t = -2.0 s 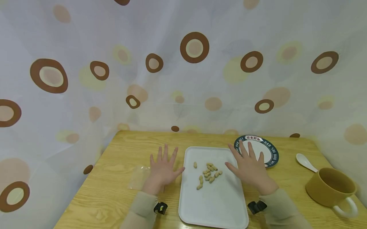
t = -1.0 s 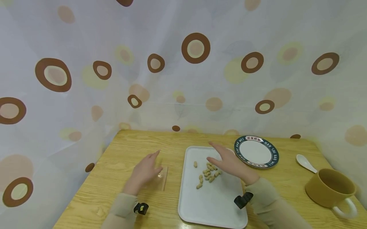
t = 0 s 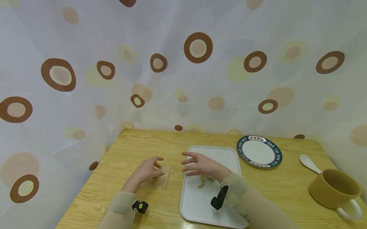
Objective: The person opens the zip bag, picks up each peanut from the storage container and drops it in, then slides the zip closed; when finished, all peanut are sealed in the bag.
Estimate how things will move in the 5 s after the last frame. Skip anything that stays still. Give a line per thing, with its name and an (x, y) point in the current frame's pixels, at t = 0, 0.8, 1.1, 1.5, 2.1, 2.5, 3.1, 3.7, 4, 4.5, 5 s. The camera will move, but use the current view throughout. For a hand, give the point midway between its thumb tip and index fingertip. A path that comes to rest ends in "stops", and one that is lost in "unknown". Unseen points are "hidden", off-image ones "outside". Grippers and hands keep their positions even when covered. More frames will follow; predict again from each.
left hand: (169, 164) (168, 166) (168, 169) (169, 170) (171, 172) (171, 170) (173, 166) (175, 164) stops
right hand: (187, 159) (183, 161) (182, 162) (181, 163) (177, 166) (174, 168) (174, 164) (174, 163) stops

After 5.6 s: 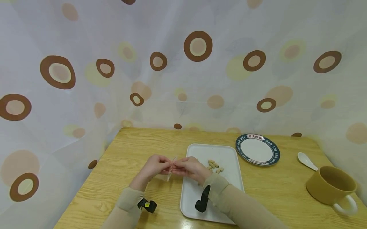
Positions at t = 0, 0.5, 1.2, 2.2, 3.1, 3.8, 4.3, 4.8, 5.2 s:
clear plastic zip bag: (161, 170) (162, 170) (165, 174) (167, 173) (174, 174) (170, 170) (172, 167) (173, 163) (174, 161)
left hand: (177, 162) (174, 158) (182, 159) (171, 161) (181, 163) (180, 157) (184, 153) (185, 156) (182, 152)
right hand: (178, 161) (181, 160) (182, 157) (183, 161) (187, 158) (190, 155) (189, 154) (190, 151) (192, 153)

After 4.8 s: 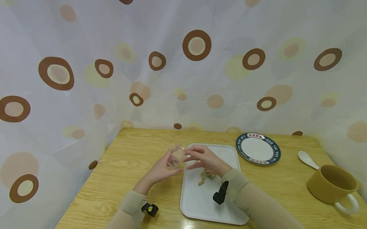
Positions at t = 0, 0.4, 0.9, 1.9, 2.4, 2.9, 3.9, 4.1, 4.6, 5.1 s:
left hand: (185, 156) (182, 152) (188, 153) (191, 151) (191, 154) stops
right hand: (190, 151) (192, 152) (191, 154) (193, 149) (203, 146) (216, 149) (221, 160) (221, 162) (220, 164) (220, 157)

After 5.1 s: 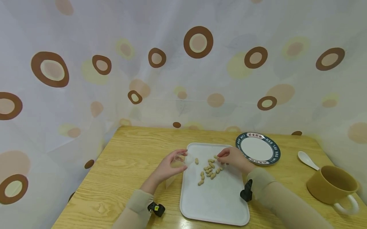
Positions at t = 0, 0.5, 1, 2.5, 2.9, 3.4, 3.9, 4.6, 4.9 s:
peanut in shell: (216, 157) (211, 148) (202, 147) hidden hidden hidden hidden hidden hidden
right hand: (220, 157) (215, 147) (207, 146) (207, 147) (216, 148) (216, 153) (215, 157) stops

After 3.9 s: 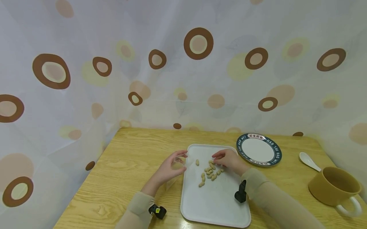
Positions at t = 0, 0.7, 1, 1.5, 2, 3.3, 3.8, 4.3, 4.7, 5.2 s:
peanut in shell: (212, 162) (212, 162) (212, 162) (209, 155) (202, 152) hidden hidden hidden hidden hidden
right hand: (216, 158) (216, 161) (216, 160) (213, 155) (206, 150) (206, 150) (212, 154) (216, 159) (216, 163) (215, 163)

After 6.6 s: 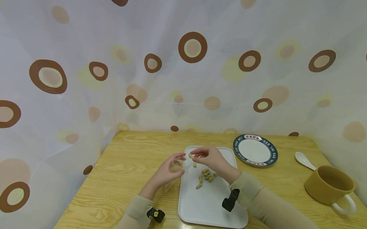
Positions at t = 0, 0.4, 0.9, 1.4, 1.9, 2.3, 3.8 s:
right hand: (196, 154) (191, 156) (196, 156) (205, 157) (214, 161) (220, 163) (222, 169)

